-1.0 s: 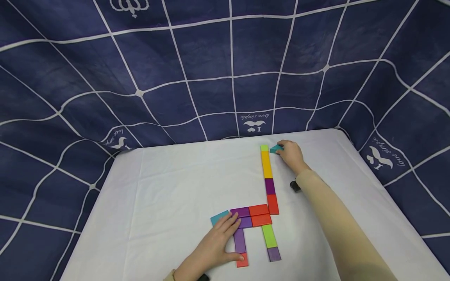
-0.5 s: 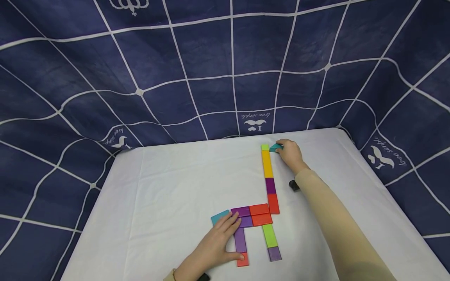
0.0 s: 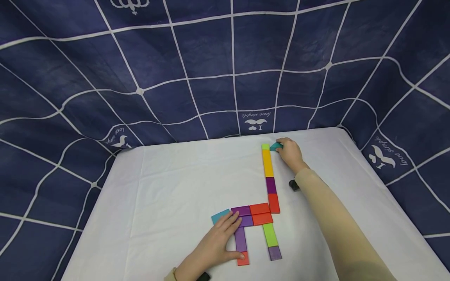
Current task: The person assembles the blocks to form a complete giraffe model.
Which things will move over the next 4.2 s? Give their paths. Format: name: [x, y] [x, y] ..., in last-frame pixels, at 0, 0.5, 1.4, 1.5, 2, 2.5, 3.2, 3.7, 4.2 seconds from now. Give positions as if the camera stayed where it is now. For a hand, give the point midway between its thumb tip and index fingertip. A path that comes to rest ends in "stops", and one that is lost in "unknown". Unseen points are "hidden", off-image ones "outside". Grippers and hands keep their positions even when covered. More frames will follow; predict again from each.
right hand: [276, 145] [261, 150] [274, 144] [280, 144] [283, 145] [283, 145] [283, 146] [265, 200] [262, 240]

